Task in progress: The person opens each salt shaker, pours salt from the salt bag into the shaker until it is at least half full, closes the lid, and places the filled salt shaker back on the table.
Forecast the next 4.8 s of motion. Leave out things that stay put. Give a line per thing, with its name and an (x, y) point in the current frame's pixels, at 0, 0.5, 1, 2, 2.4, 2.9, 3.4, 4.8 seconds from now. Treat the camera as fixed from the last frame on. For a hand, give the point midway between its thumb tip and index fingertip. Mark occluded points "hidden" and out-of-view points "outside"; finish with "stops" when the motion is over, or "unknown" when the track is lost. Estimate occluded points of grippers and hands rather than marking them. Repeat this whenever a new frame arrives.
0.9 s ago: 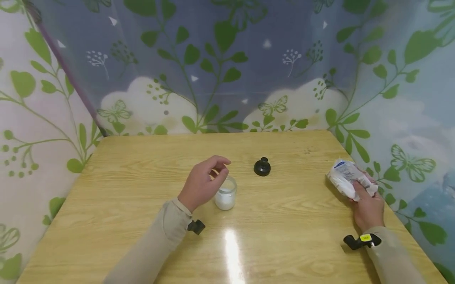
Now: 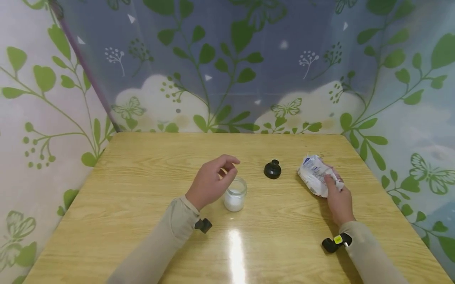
black salt shaker lid: (272, 169) (272, 169) (272, 169) (272, 170) (272, 166) (239, 178) (236, 184) (237, 184)
left hand: (238, 165) (238, 166) (238, 165) (236, 189) (235, 189) (236, 187) (235, 189) (233, 192)
right hand: (322, 175) (322, 180) (331, 174) (273, 164) (267, 163) (236, 176) (232, 184) (231, 175)

